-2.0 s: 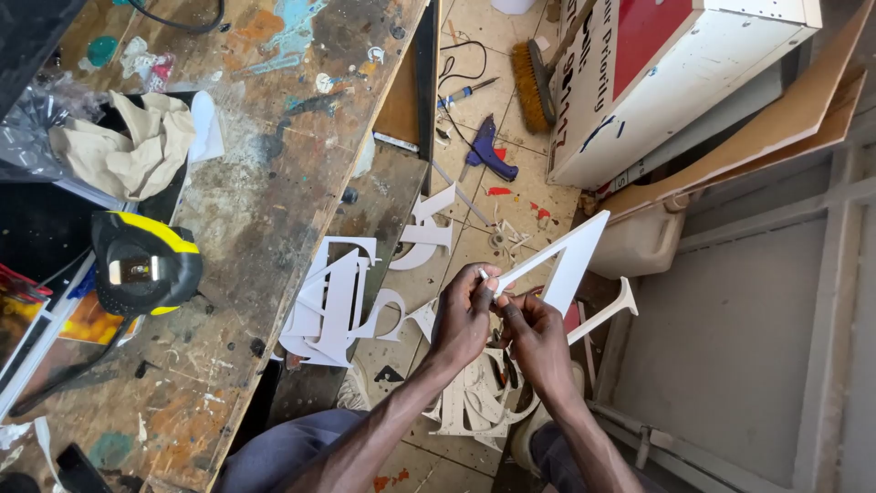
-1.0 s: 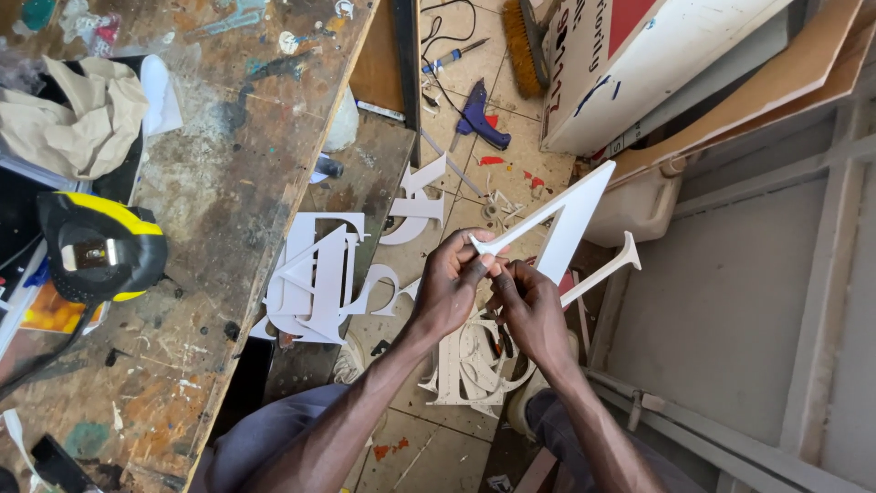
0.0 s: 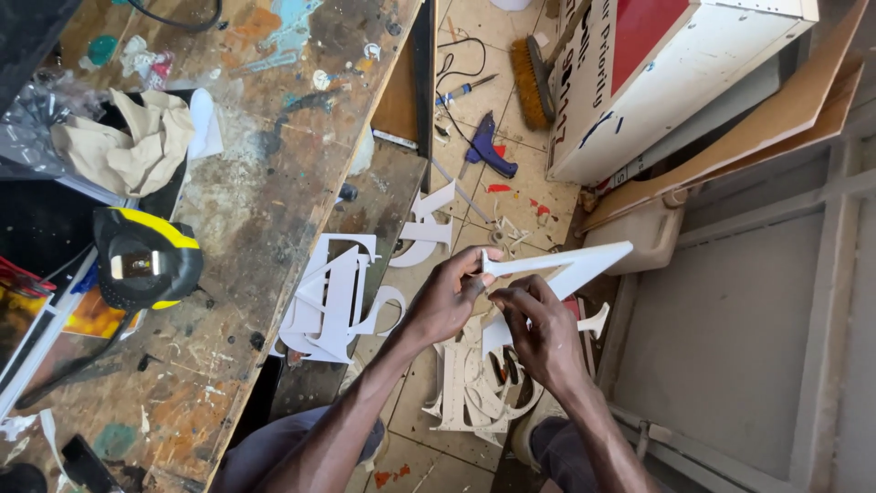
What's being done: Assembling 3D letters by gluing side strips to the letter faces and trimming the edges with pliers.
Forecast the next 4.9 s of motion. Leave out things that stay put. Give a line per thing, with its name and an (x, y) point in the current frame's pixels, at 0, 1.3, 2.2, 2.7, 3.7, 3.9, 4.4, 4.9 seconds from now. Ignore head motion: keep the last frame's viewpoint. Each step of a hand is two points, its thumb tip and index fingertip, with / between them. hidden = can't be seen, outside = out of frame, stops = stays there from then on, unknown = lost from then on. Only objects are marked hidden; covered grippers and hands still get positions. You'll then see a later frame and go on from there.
white cut-out letter N: (558, 282) (544, 310) (534, 313) (538, 303) (535, 305) (532, 306) (532, 318) (529, 316)
left hand: (489, 274)/(502, 253) (490, 285)/(511, 237) (495, 300)/(521, 263) (490, 311)/(523, 265) (499, 305)/(518, 283) (496, 298)/(515, 282) (491, 295)/(504, 265) (487, 290)/(500, 258)
right hand: (508, 303)/(492, 302) (514, 290)/(515, 290) (511, 297)/(518, 297) (513, 293)/(519, 288) (512, 295)/(515, 291) (512, 295)/(512, 290) (518, 292)/(511, 289) (516, 290)/(509, 283)

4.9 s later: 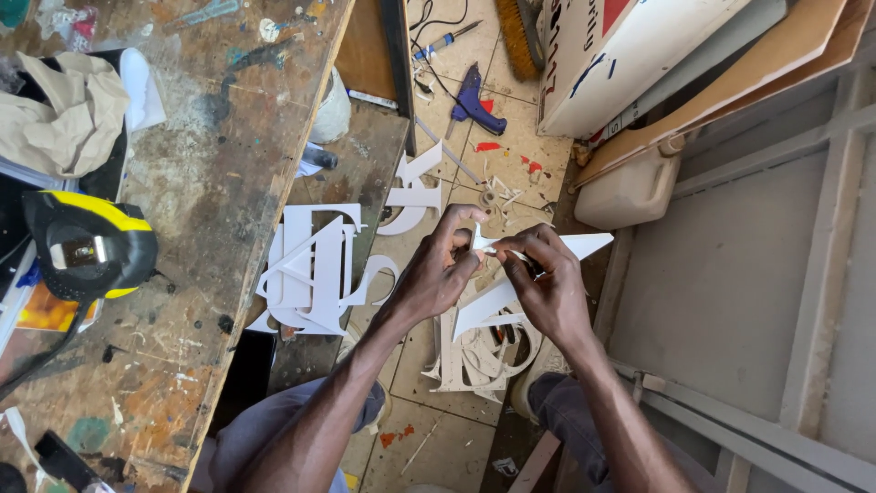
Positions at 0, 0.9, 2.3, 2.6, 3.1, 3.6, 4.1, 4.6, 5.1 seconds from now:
white cut-out letter N: (517, 281) (519, 285) (505, 281) (501, 302) (489, 308) (495, 308) (499, 300) (494, 273) (501, 283)
left hand: (473, 257)/(485, 222) (469, 255)/(479, 221) (480, 263)/(492, 242) (474, 278)/(490, 257) (479, 272)/(482, 255) (477, 274)/(491, 250) (487, 263)/(489, 244) (470, 243)/(479, 230) (479, 249)/(486, 236)
right hand: (502, 255)/(495, 248) (510, 266)/(486, 260) (497, 264)/(486, 257) (492, 273)/(480, 267) (495, 269)/(484, 262) (498, 270)/(483, 256) (494, 263)/(490, 247) (503, 266)/(497, 262) (506, 261)/(506, 237)

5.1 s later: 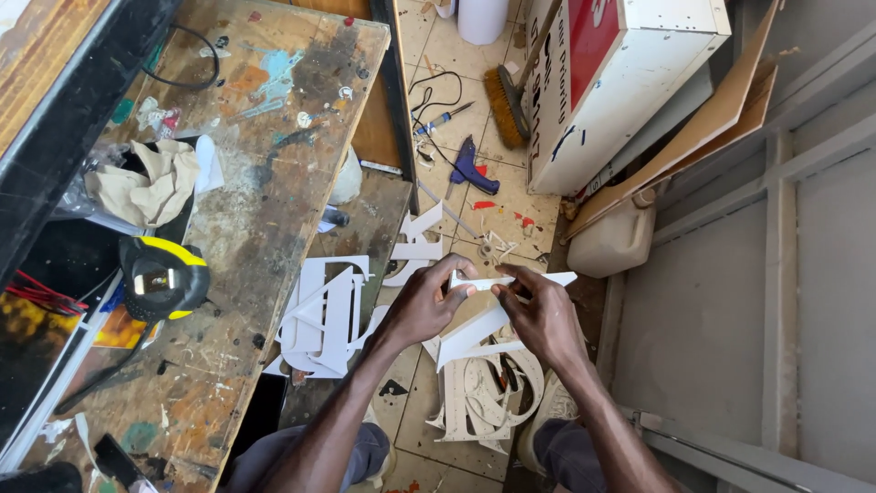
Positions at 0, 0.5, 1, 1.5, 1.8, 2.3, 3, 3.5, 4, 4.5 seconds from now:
white cut-out letter N: (493, 315) (495, 323) (486, 335) (487, 338) (490, 335) (492, 340) (493, 340) (487, 339) (484, 339) (484, 346)
left hand: (472, 286)/(478, 275) (472, 295)/(479, 275) (470, 316)/(471, 321) (474, 321)/(468, 319) (473, 315)/(473, 315) (471, 314)/(479, 316) (476, 317)/(482, 307) (468, 317)/(475, 311) (471, 318)/(470, 314) (464, 325)/(472, 327)
right hand: (496, 294)/(495, 274) (500, 296)/(492, 289) (503, 320)/(488, 309) (503, 324)/(486, 314) (503, 313)/(482, 297) (503, 313)/(482, 298) (504, 311)/(484, 299) (504, 318)/(488, 309) (500, 320)/(485, 308) (489, 317)/(478, 313)

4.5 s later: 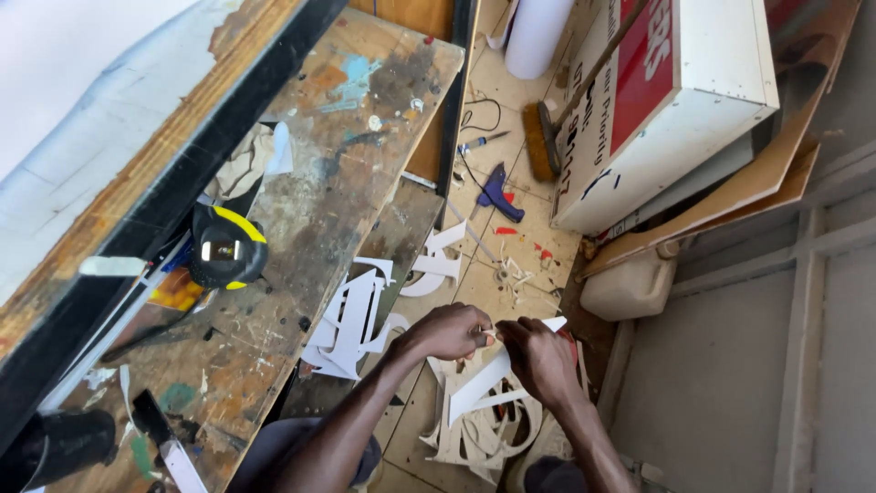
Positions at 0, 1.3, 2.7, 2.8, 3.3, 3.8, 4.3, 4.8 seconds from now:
white cut-out letter N: (498, 367) (507, 338) (519, 341) (520, 343) (530, 352) (515, 351) (504, 344) (489, 319)
left hand: (483, 342)/(488, 346) (490, 321)/(483, 334) (495, 322)/(495, 336) (495, 322)/(497, 336) (493, 339)/(498, 351) (505, 318)/(512, 327) (507, 316)/(515, 314) (490, 310)/(490, 313)
right hand: (507, 339)/(497, 333) (538, 315)/(535, 305) (539, 311)/(543, 310) (538, 310)/(543, 310) (532, 322)/(551, 324) (520, 317)/(539, 321) (522, 321)/(527, 318) (518, 332)/(520, 330)

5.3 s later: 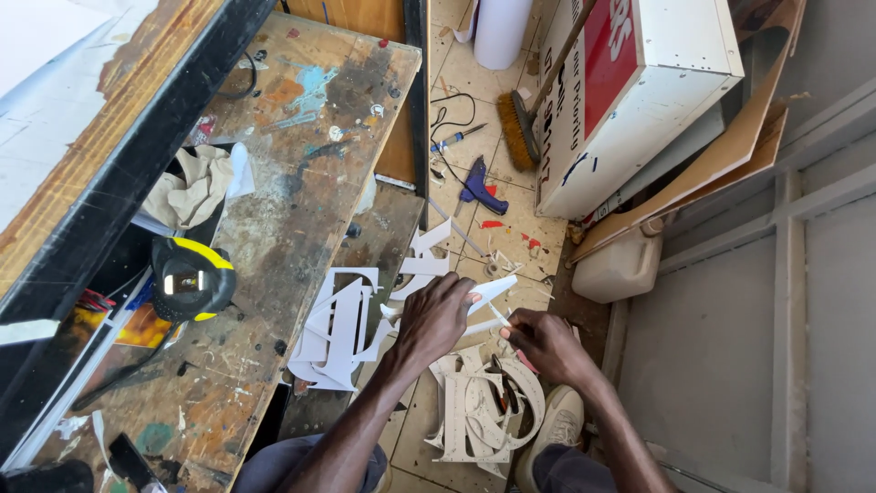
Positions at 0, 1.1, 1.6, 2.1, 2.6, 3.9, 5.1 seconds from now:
white cut-out letter N: (468, 304) (474, 329) (472, 336) (475, 331) (473, 341) (474, 342) (463, 372)
left hand: (472, 299)/(471, 295) (476, 317)/(477, 310) (462, 327)/(476, 315) (477, 321)/(480, 312) (485, 321)/(482, 316) (493, 321)/(480, 320) (493, 317)/(479, 324)
right hand: (510, 337)/(509, 340) (507, 324)/(532, 339) (500, 329)/(517, 343) (499, 332)/(513, 340) (501, 326)/(510, 334) (500, 327)/(514, 336) (512, 318)/(522, 324)

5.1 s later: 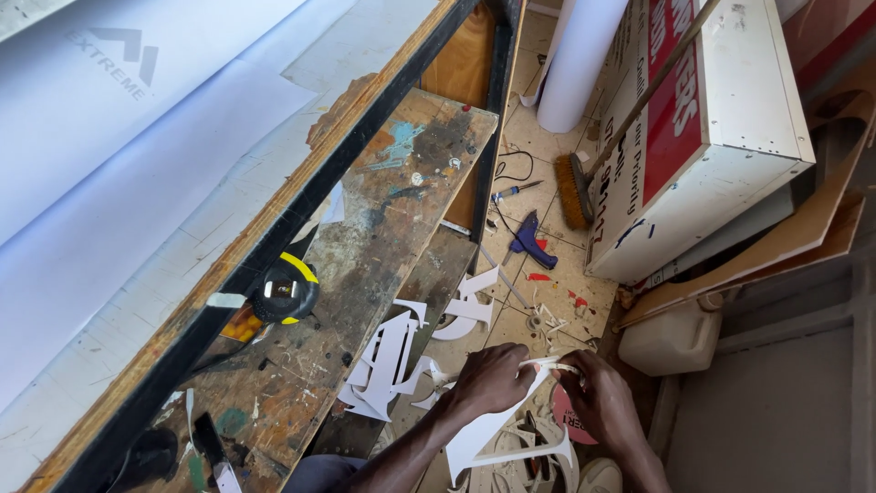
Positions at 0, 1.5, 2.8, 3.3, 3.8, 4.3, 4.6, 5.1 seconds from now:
white cut-out letter N: (498, 418) (512, 392) (498, 388) (504, 401) (512, 417) (513, 421) (516, 412) (518, 399)
left hand: (534, 367)/(519, 372) (529, 335)/(502, 351) (526, 338)/(519, 324) (540, 356)/(542, 348) (542, 353)/(551, 345) (546, 362)/(548, 344) (535, 346)/(538, 332) (529, 337)/(528, 328)
right hand: (554, 370)/(563, 378) (566, 356)/(565, 329) (544, 369)/(540, 344) (557, 362)/(546, 356) (560, 363)/(552, 360) (555, 359)/(556, 358) (565, 361)/(549, 343) (546, 368)/(536, 358)

